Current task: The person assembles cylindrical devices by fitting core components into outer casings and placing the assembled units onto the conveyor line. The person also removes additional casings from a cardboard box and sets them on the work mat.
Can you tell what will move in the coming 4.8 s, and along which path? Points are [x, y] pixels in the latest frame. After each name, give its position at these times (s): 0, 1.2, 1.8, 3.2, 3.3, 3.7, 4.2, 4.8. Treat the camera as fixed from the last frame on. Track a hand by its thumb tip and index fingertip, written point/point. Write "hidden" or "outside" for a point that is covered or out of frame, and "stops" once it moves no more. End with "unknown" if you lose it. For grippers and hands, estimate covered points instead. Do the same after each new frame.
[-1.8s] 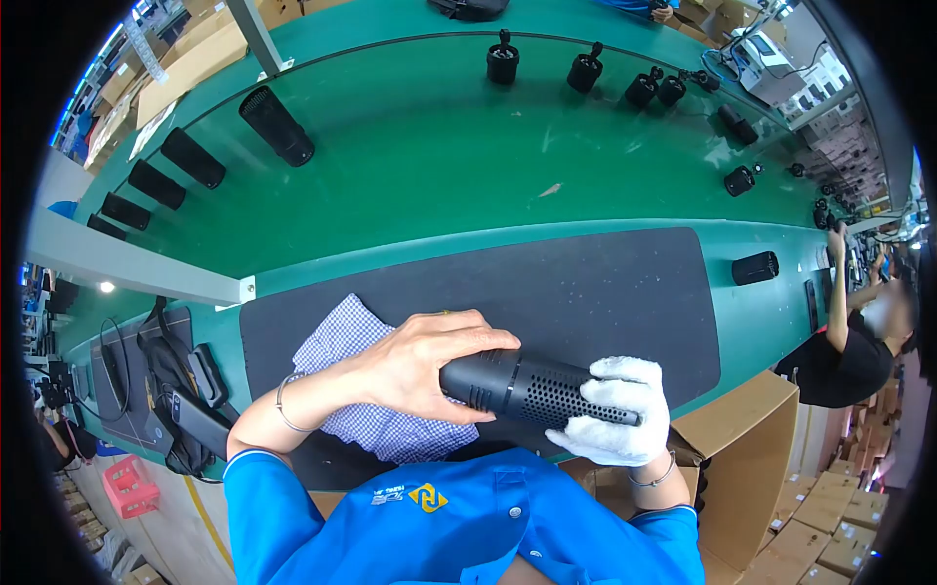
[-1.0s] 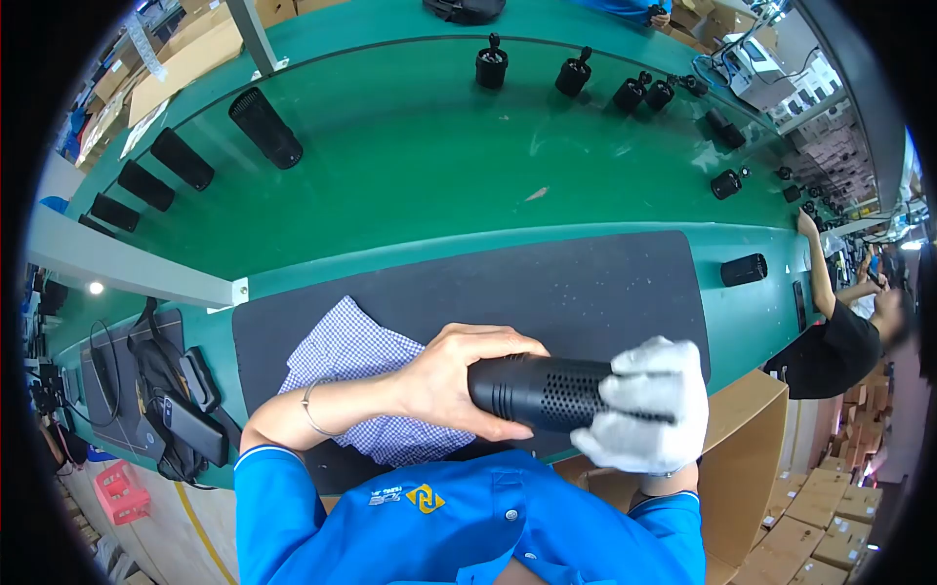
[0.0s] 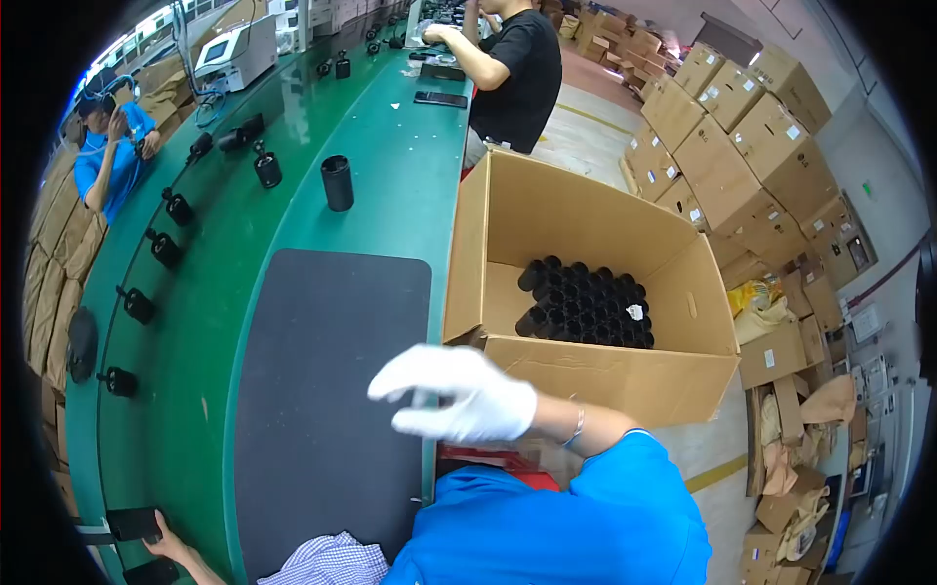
black assembled cylindrical device: [135, 524] [155, 504] stops
bunch of black casings: hidden [543, 315] [551, 308] [341, 231] stops
left hand: [152, 513]/[146, 527] [450, 376]/[438, 327] [450, 371]/[435, 328] [436, 361]/[435, 330] stops
right hand: [408, 419]/[387, 392] [545, 313]/[549, 300] [548, 307]/[545, 299] [547, 229]/[546, 230] [553, 256]/[551, 250] [566, 280]/[544, 274] [565, 275]/[543, 269] [539, 271]/[545, 260]

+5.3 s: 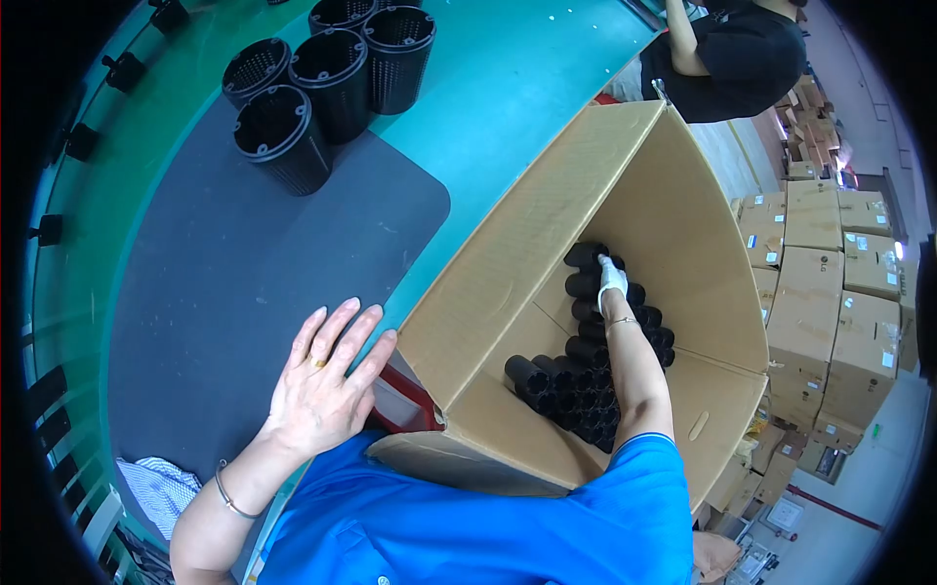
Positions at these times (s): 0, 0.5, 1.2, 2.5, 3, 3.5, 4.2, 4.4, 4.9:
bunch of black casings: [599, 278] [599, 278] [599, 278] [587, 277] [586, 265] [184, 247] [215, 238] stops
right hand: [597, 264]/[610, 253] [615, 297]/[619, 275] [621, 302]/[608, 284] [595, 280]/[595, 266] [648, 405]/[636, 398] [193, 316]/[190, 310] [591, 396]/[582, 367] [571, 409]/[554, 385] [557, 404]/[549, 378]

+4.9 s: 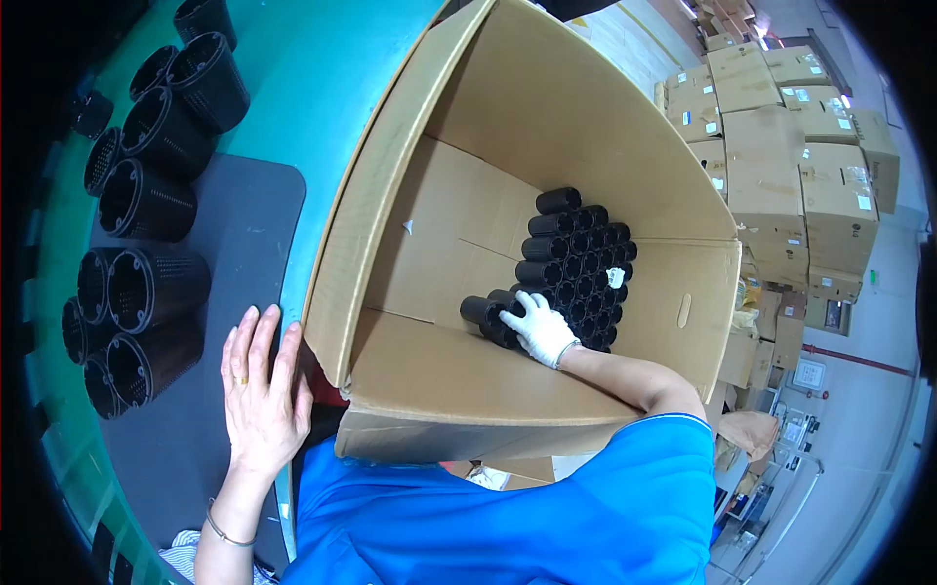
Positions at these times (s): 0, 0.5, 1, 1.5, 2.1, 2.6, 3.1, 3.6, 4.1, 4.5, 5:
bunch of black casings: [499, 316] [499, 316] [503, 315] [504, 313] [551, 264] outside [117, 497] [112, 445] [114, 415] [98, 402] [98, 402]
black perforated casing: hidden hidden hidden hidden hidden hidden [158, 487] [157, 483] [157, 483] [168, 487] [182, 569]
black perforated casing: hidden hidden hidden hidden hidden hidden [130, 468] [131, 420] [130, 385] [108, 452] [108, 452]
left hand: [292, 374]/[294, 322] [295, 373]/[294, 321] [297, 373]/[295, 322] [299, 377]/[293, 330] [300, 398]/[289, 353] [155, 517]/[131, 497] [95, 500]/[80, 452] [63, 435]/[67, 376] unknown
right hand: [525, 335]/[506, 312] [528, 337]/[508, 317] [524, 337]/[505, 315] [520, 331]/[508, 313] [576, 302]/[556, 285] unknown

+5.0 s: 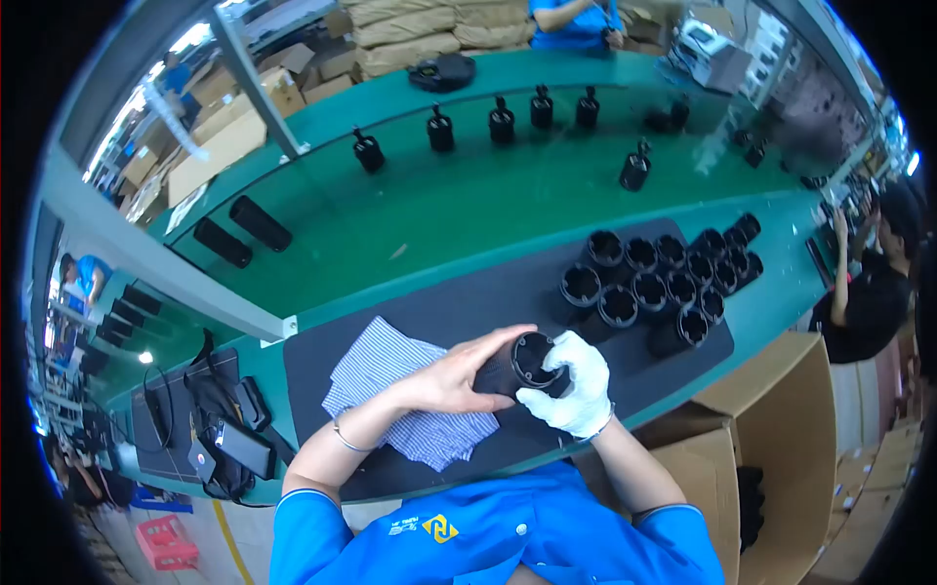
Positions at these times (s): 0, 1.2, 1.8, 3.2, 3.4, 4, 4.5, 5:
black perforated casing: [524, 367] [468, 257] [475, 265] [485, 268] [492, 270] [472, 282] [274, 193] [269, 199]
black core component: [367, 152] [381, 159] [362, 282] [419, 288] [428, 295] [436, 318] [292, 212] [290, 222]
left hand: [509, 401]/[530, 329] [382, 153]/[373, 156] [372, 300]/[369, 259] [434, 330]/[441, 276] [440, 336]/[446, 281] [442, 340]/[449, 290] [303, 213]/[282, 208] [410, 172]/[392, 146]
right hand: [520, 387]/[537, 351] [470, 297]/[491, 263] [503, 281]/[497, 257] [505, 290]/[504, 270] [508, 291]/[507, 273] [489, 296]/[493, 259] [459, 328]/[462, 280] [452, 338]/[451, 296]

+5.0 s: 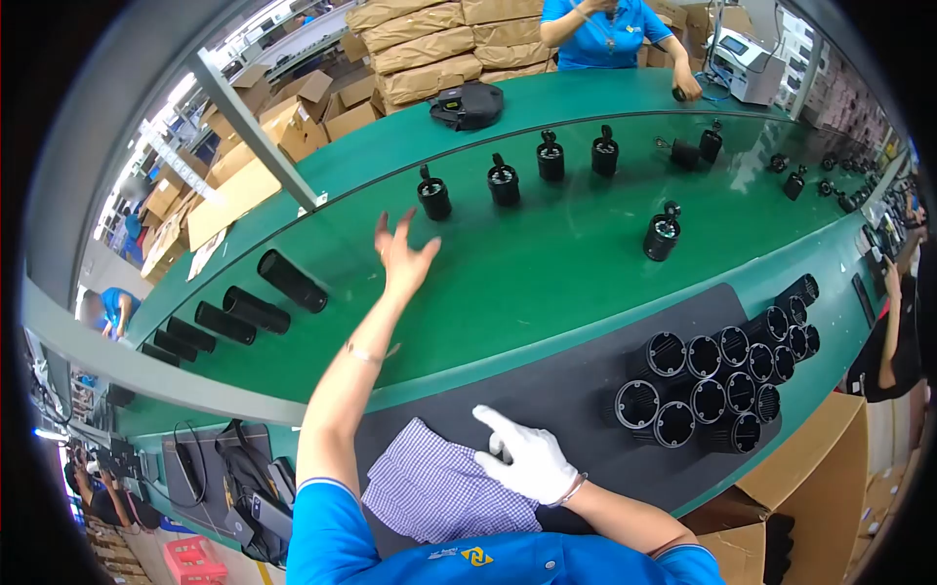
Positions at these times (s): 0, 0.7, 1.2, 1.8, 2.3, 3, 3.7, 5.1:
black perforated casing: [632, 405] [632, 405] [575, 422] [527, 408] [554, 399] [556, 418] [561, 424] [470, 324]
black core component: [433, 199] [465, 337] [452, 413] [443, 394] [436, 416] [476, 430] [499, 439] [460, 354]
left hand: [433, 244]/[410, 212] [430, 350]/[425, 313] [467, 412]/[442, 380] [471, 413]/[434, 360] [461, 440]/[446, 386] [488, 462]/[485, 403] [505, 464]/[510, 413] [466, 383]/[463, 332]
right hand: [487, 457]/[486, 411] [529, 448]/[557, 393] [577, 444]/[610, 418] [513, 437]/[545, 385] [553, 433]/[575, 383] [575, 412]/[570, 393] [578, 399]/[573, 398] [568, 455]/[566, 375]

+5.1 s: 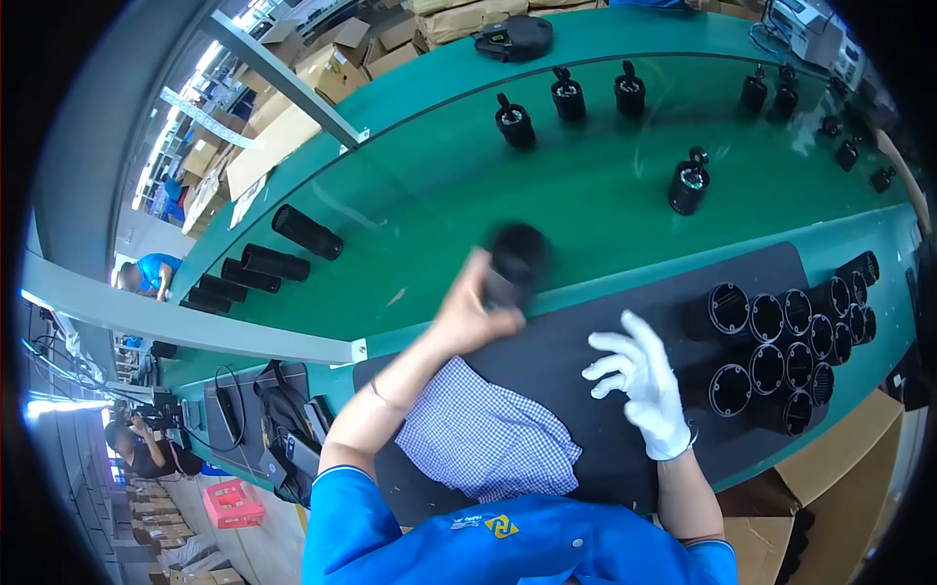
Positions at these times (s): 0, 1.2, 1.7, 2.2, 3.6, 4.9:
black perforated casing: [517, 256] [348, 190] stops
black core component: [505, 290] [374, 213] stops
black perforated casing: [722, 390] [722, 390] [723, 390] [649, 362] [630, 381] [381, 171]
black core component: [514, 124] [534, 150] [582, 348] [564, 349] [543, 387] [411, 195]
left hand: [510, 322]/[509, 266] [522, 162]/[502, 133] [556, 358]/[556, 302] [568, 372]/[546, 302] [549, 425]/[564, 358] [422, 196]/[400, 186]
right hand: [615, 414]/[621, 320] [566, 421]/[567, 368] [691, 429]/[720, 420] [629, 387]/[677, 348] [633, 388]/[643, 356] [589, 377]/[598, 340]

